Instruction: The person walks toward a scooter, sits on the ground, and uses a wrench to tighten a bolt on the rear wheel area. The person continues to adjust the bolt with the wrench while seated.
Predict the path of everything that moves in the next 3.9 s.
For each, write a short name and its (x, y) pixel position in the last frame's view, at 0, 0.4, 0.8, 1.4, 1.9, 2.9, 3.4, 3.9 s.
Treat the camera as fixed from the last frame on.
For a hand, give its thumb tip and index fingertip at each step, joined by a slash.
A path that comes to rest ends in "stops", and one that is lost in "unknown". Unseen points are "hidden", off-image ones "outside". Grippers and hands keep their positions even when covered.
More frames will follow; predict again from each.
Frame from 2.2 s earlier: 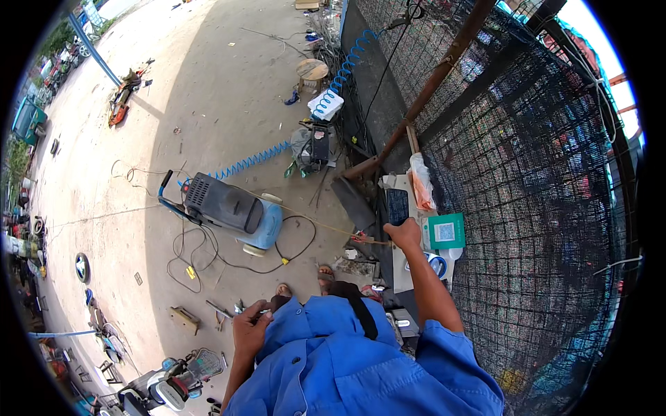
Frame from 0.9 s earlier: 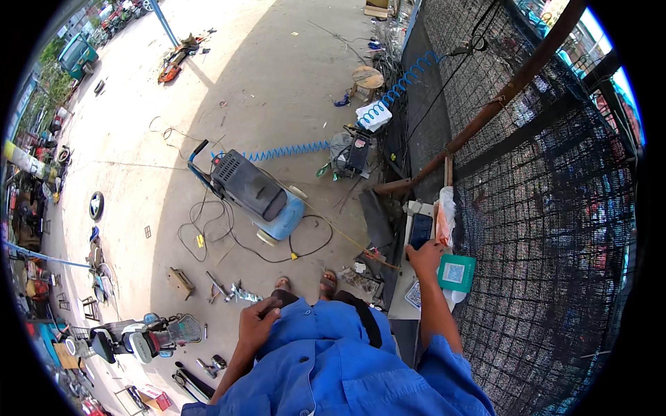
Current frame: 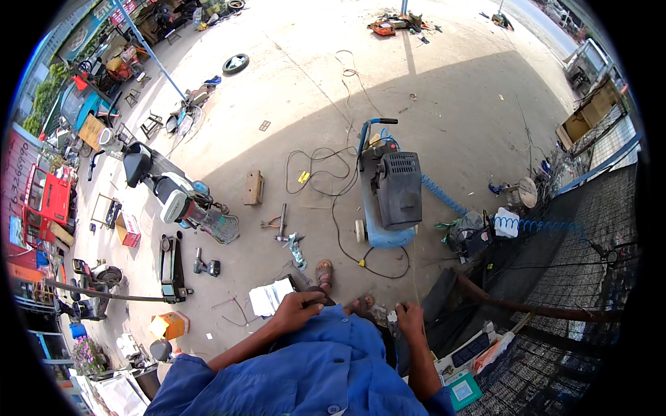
left hand: (319, 307)/(323, 299) (273, 263)/(278, 256) (233, 257)/(236, 254) (228, 221)/(231, 220) (227, 208)/(228, 211) (238, 236)/(240, 237) (238, 249)/(240, 251) (240, 279)/(241, 280)
right hand: (398, 305)/(401, 307) (375, 284)/(381, 284) (341, 245)/(346, 244) (315, 191)/(320, 192) (314, 184)/(316, 187) (308, 178)/(310, 181) (307, 186)/(311, 187) (296, 200)/(300, 198)

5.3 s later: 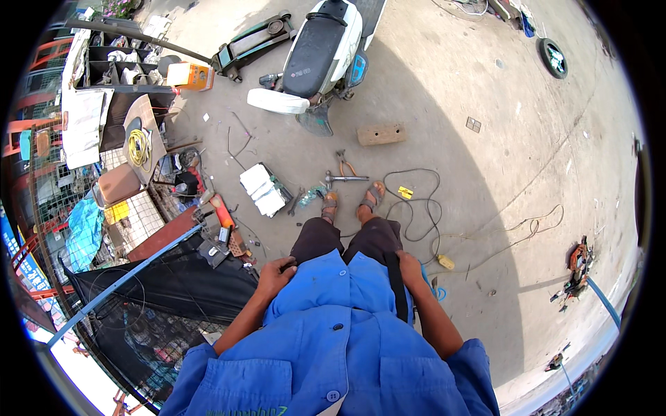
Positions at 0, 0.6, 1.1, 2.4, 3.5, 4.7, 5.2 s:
wooden block with two holes: (381, 134) (381, 134) (381, 134) (381, 134) (338, 217) hidden hidden
left hand: (295, 269)/(292, 259) (283, 257)/(280, 247) (255, 243)/(255, 242) (320, 205)/(321, 203) (333, 171)/(331, 165) (298, 141)/(299, 140) (293, 163)/(298, 163)
right hand: (398, 259)/(397, 254) (389, 259)/(391, 254) (353, 266)/(357, 266) (382, 147)/(384, 148) (340, 221)/(338, 218) (382, 123)/(388, 120) (398, 173)/(395, 170)

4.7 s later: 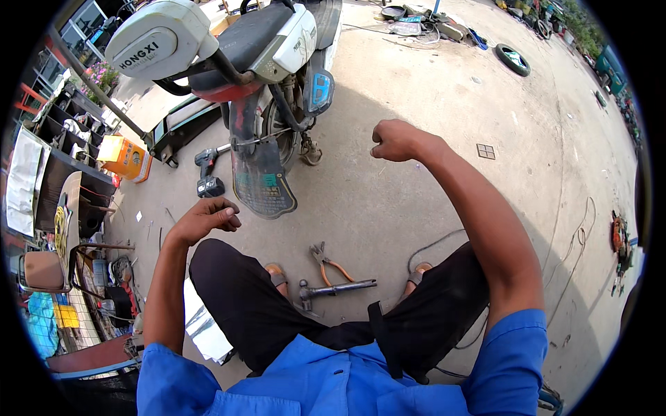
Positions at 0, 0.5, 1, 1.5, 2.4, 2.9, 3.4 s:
black box with white taped cover: (206, 328) (206, 328) (206, 328) (206, 328) (176, 314) (174, 320) (174, 320)
left hand: (232, 210)/(238, 214) (238, 267)/(249, 268) (247, 274)/(258, 272) (265, 301)/(274, 293) (225, 346)/(226, 345) (253, 359)/(246, 355) (261, 364)/(256, 362)
right hand: (382, 151)/(389, 149) (433, 239)/(423, 238) (431, 241)/(413, 248) (419, 233)/(405, 244) (409, 225)/(397, 231) (404, 225)/(392, 231) (400, 230)/(390, 233)

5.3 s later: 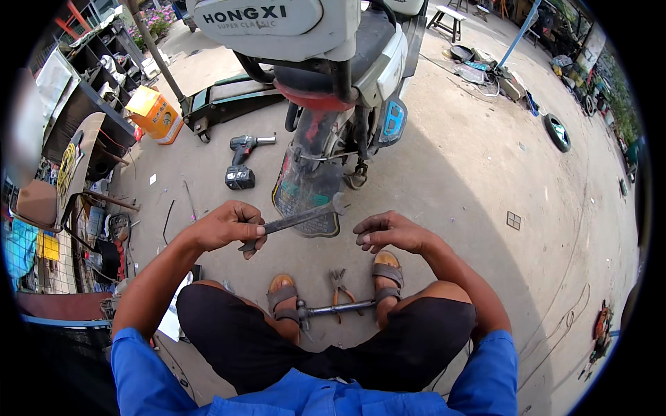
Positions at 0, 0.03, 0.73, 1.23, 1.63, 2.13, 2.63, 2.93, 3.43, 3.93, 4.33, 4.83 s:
double open-end steel wrench: (295, 219) (300, 218) (376, 217) (377, 213) (381, 213) (381, 187) (376, 182) (375, 184) (375, 190) (388, 190) (395, 178) (396, 168)
left hand: (265, 231)/(255, 242) (269, 229)/(260, 240) (335, 247)/(331, 253) (322, 258)/(311, 260) (328, 295)/(315, 286) (302, 332)/(306, 310) (292, 315)/(286, 298) (288, 315)/(288, 296) (291, 312)/(284, 296) (290, 308)/(288, 295) (291, 311)/(282, 294) (288, 309)/(281, 291)
right hand: (369, 241)/(361, 234) (366, 238)/(357, 230) (374, 215)/(361, 217) (376, 210)/(367, 215) (375, 211)/(373, 218) (375, 186)/(375, 194) (371, 183)/(370, 191) (368, 186)/(368, 193) (365, 191)/(370, 195) (382, 196)/(385, 191) (387, 176)/(387, 179) (390, 162)/(387, 166)

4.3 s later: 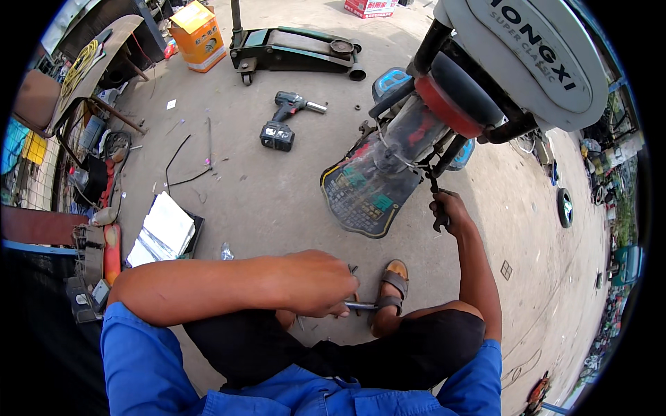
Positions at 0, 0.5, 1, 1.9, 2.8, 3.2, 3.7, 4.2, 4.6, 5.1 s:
double open-end steel wrench: (437, 199) (442, 190) (420, 202) (439, 198) (424, 203) (422, 201) (440, 195) (429, 203) (437, 203) (421, 201)
left hand: (343, 317)/(332, 295) (340, 314)/(331, 291) (338, 321)/(339, 299) (345, 345)/(350, 331) (344, 338)/(352, 323) (349, 334)/(353, 318) (350, 339)/(356, 320) (352, 333)/(356, 318) (346, 333)/(352, 317) (346, 332)/(352, 314)
right hand: (435, 195)/(434, 199) (445, 185)/(441, 188) (418, 207)/(418, 204) (440, 195)/(430, 193) (421, 207)/(418, 206) (416, 206)/(416, 210) (434, 191)/(428, 195) (423, 207)/(426, 212) (433, 195)/(434, 203) (416, 204)/(417, 210)

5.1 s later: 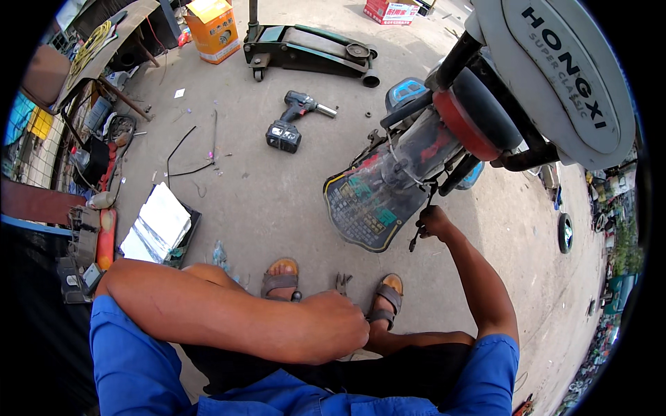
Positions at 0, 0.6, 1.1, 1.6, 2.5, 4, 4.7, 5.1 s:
double open-end steel wrench: (424, 216) (443, 214) (426, 218) (437, 214) (449, 212) (439, 216) (437, 219) (429, 219)
right hand: (418, 219)/(419, 225) (436, 206)/(435, 212) (423, 216)/(421, 222) (432, 207)/(433, 215) (441, 202)/(437, 209) (434, 207)/(430, 213) (433, 210)/(431, 216) (425, 212)/(428, 222)

